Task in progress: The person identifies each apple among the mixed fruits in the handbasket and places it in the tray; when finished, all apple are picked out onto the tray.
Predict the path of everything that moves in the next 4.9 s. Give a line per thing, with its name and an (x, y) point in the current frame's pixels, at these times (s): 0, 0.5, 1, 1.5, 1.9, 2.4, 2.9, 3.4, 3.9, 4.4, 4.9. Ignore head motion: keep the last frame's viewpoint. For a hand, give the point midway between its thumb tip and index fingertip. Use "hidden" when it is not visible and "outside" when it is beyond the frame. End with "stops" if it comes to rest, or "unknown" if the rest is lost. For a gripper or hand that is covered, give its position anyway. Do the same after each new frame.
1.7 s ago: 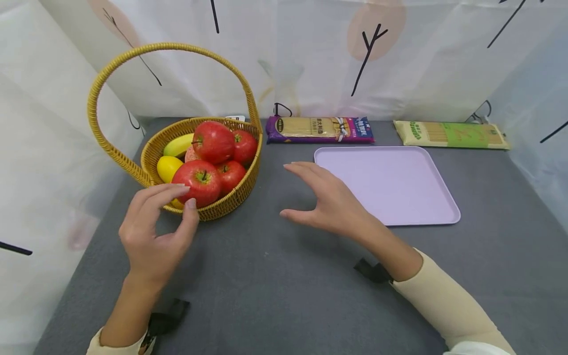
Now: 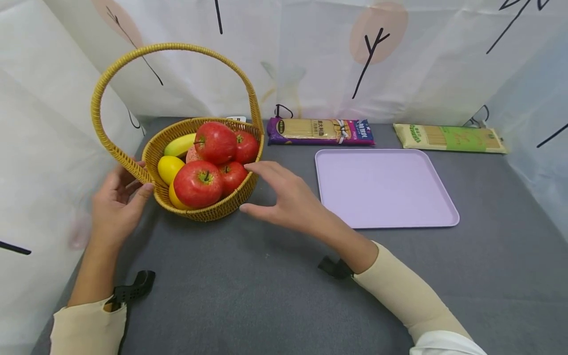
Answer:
red apple: (199, 184) (199, 184) (199, 184) (198, 184) (197, 184) (200, 184) (212, 178) (229, 170) (246, 163) (273, 155) (296, 145)
right hand: (241, 188) (214, 186) (195, 184) (192, 184) (190, 185) (193, 184) (206, 179) (223, 170) (241, 163) (267, 152) (291, 143)

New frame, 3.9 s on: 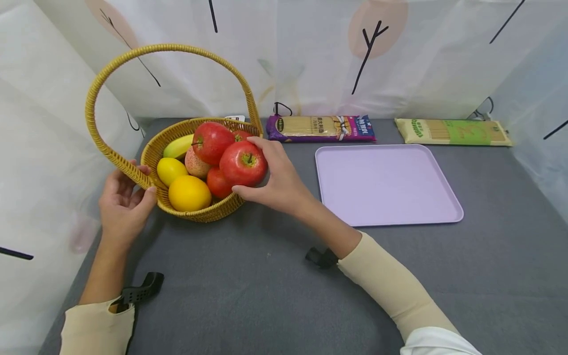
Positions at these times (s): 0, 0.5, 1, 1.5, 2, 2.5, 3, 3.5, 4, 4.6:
red apple: (243, 164) (270, 154) (294, 144) (317, 140) (328, 144) (332, 149) stops
right hand: (238, 163) (265, 152) (289, 141) (312, 137) (326, 141) (331, 146) (329, 141) (270, 142) (212, 143) (200, 143)

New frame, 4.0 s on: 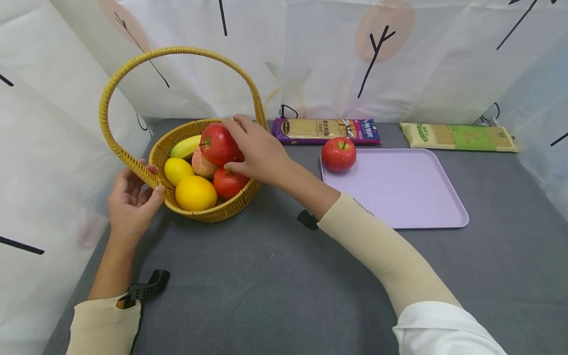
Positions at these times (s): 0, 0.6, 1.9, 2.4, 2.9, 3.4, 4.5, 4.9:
red apple: (220, 144) (220, 144) (220, 143) (223, 143) (235, 140) (250, 138) (298, 133) (317, 132)
right hand: (220, 144) (207, 144) (209, 142) (215, 142) (227, 137) (245, 133) (295, 128) (315, 126)

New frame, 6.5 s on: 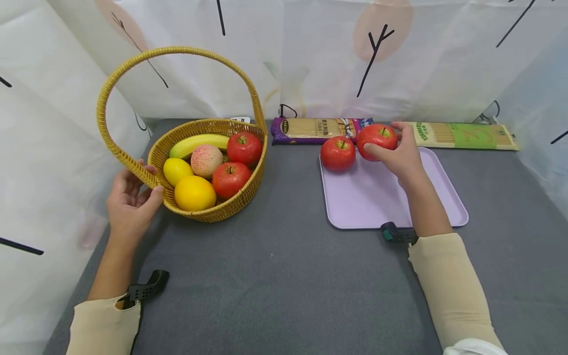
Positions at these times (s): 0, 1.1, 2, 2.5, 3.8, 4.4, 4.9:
red apple: (244, 149) (244, 149) (244, 149) (244, 149) (238, 145) (234, 138) (235, 144)
right hand: (380, 133) (378, 143) (296, 145) (242, 146) (231, 146) (228, 137) (230, 144)

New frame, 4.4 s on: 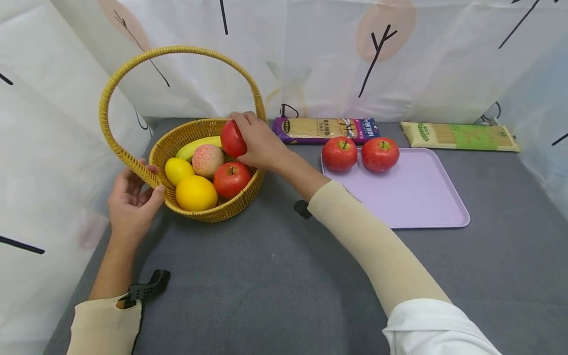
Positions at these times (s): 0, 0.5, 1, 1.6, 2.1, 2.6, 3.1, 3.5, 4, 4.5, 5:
red apple: (238, 138) (241, 144) (240, 153) (235, 165) (227, 177) (234, 183) (265, 179) (300, 160) (347, 147) (407, 127) (422, 129)
right hand: (230, 136) (232, 144) (232, 149) (227, 163) (220, 178) (227, 184) (258, 179) (295, 159) (344, 145) (406, 121) (420, 123)

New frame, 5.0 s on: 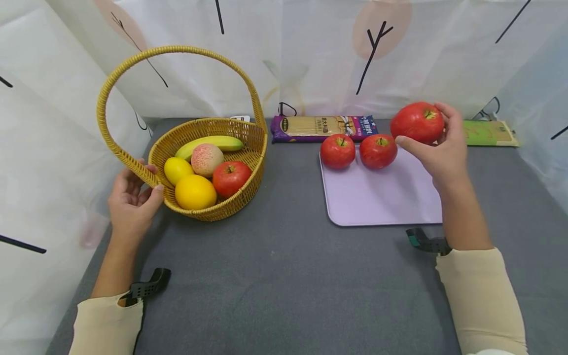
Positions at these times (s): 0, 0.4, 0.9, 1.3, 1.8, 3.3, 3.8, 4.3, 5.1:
red apple: (418, 125) (428, 141) (424, 153) (421, 149) stops
red apple: (233, 179) (233, 179) (233, 179) (233, 179) (233, 179) (226, 179) (225, 176) (222, 172) (224, 164)
right hand: (417, 119) (430, 132) (431, 147) (435, 137) (364, 140) (219, 183) (217, 180) (214, 177) (215, 165)

